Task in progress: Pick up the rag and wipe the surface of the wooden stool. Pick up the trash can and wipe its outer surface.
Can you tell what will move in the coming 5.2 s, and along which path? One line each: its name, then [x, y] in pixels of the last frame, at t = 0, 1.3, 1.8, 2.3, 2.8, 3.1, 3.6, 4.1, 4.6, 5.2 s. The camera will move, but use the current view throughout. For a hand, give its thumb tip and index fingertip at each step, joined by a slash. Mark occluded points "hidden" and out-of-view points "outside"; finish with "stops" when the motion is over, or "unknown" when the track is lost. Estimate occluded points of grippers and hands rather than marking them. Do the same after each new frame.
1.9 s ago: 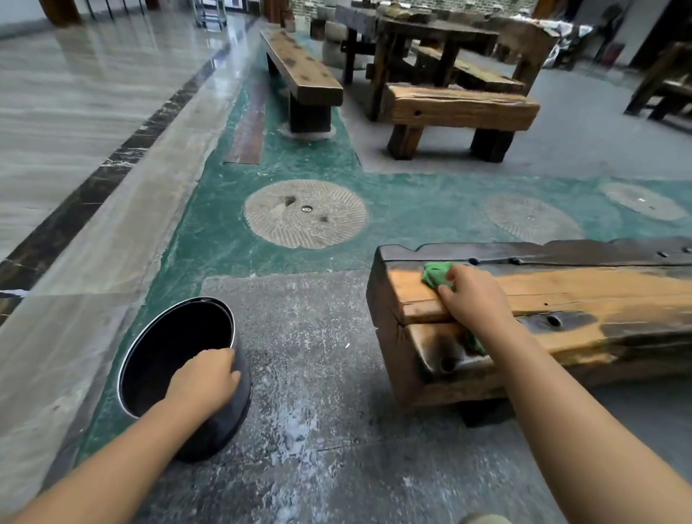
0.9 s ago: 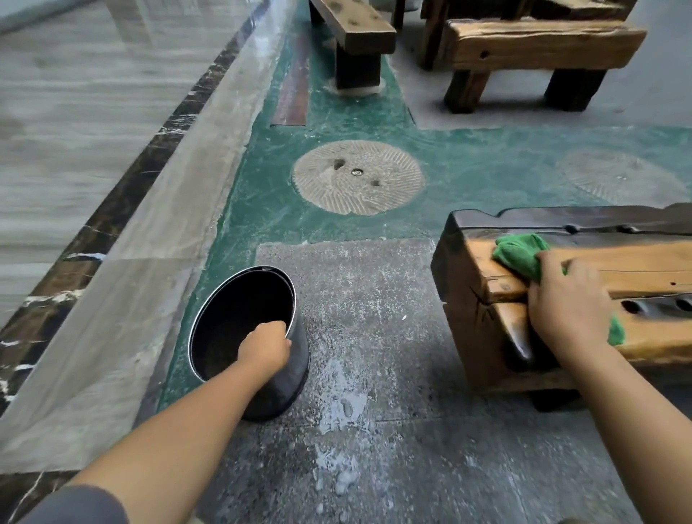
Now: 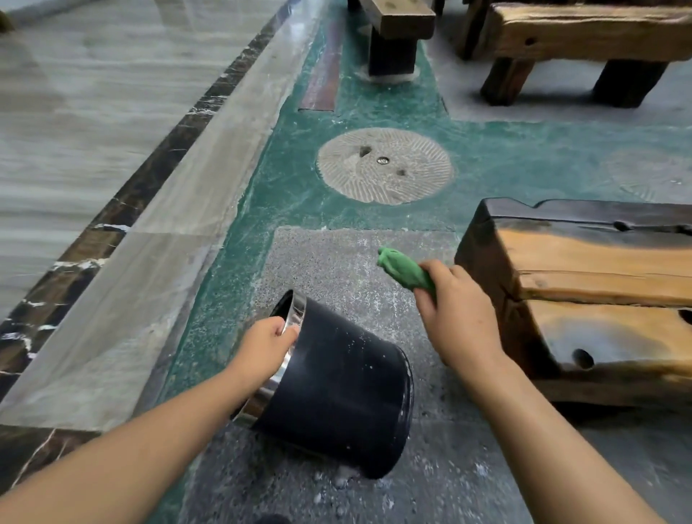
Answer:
green rag: [411, 273] [382, 405] [313, 358] [367, 420] [359, 436] [364, 444] [351, 387] [285, 338] [343, 423] [312, 449]
black trash can with metal rim: [327, 384] [321, 388] [317, 399] [307, 406] [297, 420] [306, 411] [301, 342] [298, 338] [275, 387] [253, 400]
left hand: [294, 327]/[276, 339] [302, 334]/[285, 361] [306, 343]/[286, 363] [278, 356]/[246, 374] [306, 311]/[279, 330] [308, 313]/[284, 340] [315, 310]/[301, 338] [285, 299]/[282, 327] [247, 357]/[238, 358] [273, 346]/[243, 372]
right hand: [416, 287]/[420, 269] [382, 364]/[388, 348] [317, 309]/[316, 289] [372, 375]/[377, 358] [350, 428]/[359, 396] [379, 398]/[378, 374] [371, 351]/[370, 328] [287, 276]/[287, 261] [341, 369]/[338, 358] [333, 395]/[335, 377]

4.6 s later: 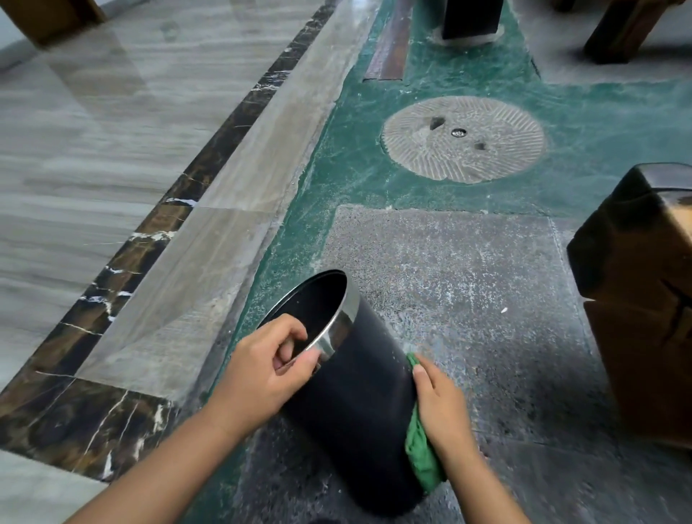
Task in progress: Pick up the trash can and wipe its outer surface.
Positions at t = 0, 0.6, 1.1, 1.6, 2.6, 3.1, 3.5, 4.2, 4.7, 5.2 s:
green rag: [419, 438] [382, 462] [423, 408] [353, 341] [401, 438] [444, 418] [392, 381] [396, 398] [366, 482] [370, 485]
black trash can with metal rim: [348, 391] [319, 407] [379, 360] [362, 363] [349, 394] [370, 361] [348, 346] [327, 370] [291, 419] [299, 414]
left hand: [316, 351]/[305, 350] [345, 340]/[309, 366] [384, 322]/[364, 358] [341, 315]/[324, 344] [332, 294]/[301, 325] [379, 332]/[336, 359] [349, 321]/[327, 353] [310, 335]/[300, 346] [269, 321]/[260, 333] [327, 341]/[298, 366]
right hand: [416, 371]/[410, 356] [406, 401]/[406, 378] [449, 357]/[451, 332] [343, 273]/[353, 249] [410, 408]/[416, 377] [470, 363]/[459, 343] [419, 310]/[411, 288] [390, 317]/[379, 325] [373, 394]/[375, 376] [393, 418]/[395, 396]

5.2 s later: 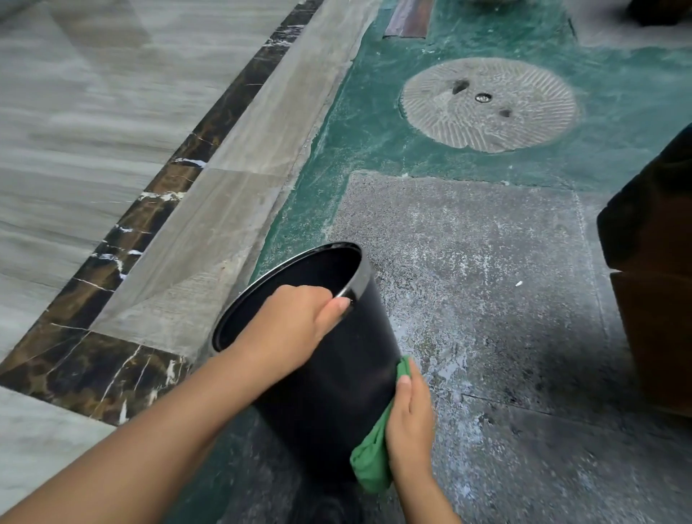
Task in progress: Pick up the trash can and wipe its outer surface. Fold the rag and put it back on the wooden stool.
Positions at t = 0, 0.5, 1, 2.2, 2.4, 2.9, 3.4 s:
green rag: [378, 441] [389, 351] [444, 383] [521, 298] [631, 271] outside outside
black trash can with metal rim: [319, 362] [378, 275] [398, 264] [471, 295] stops
left hand: [345, 297]/[314, 322] [418, 295]/[392, 313] [428, 306]/[398, 308] [483, 245]/[486, 225] [565, 221]/[564, 211] outside outside
right hand: [404, 380]/[406, 360] [431, 312]/[444, 288] [465, 327]/[456, 309] [581, 352]/[561, 315] outside outside outside

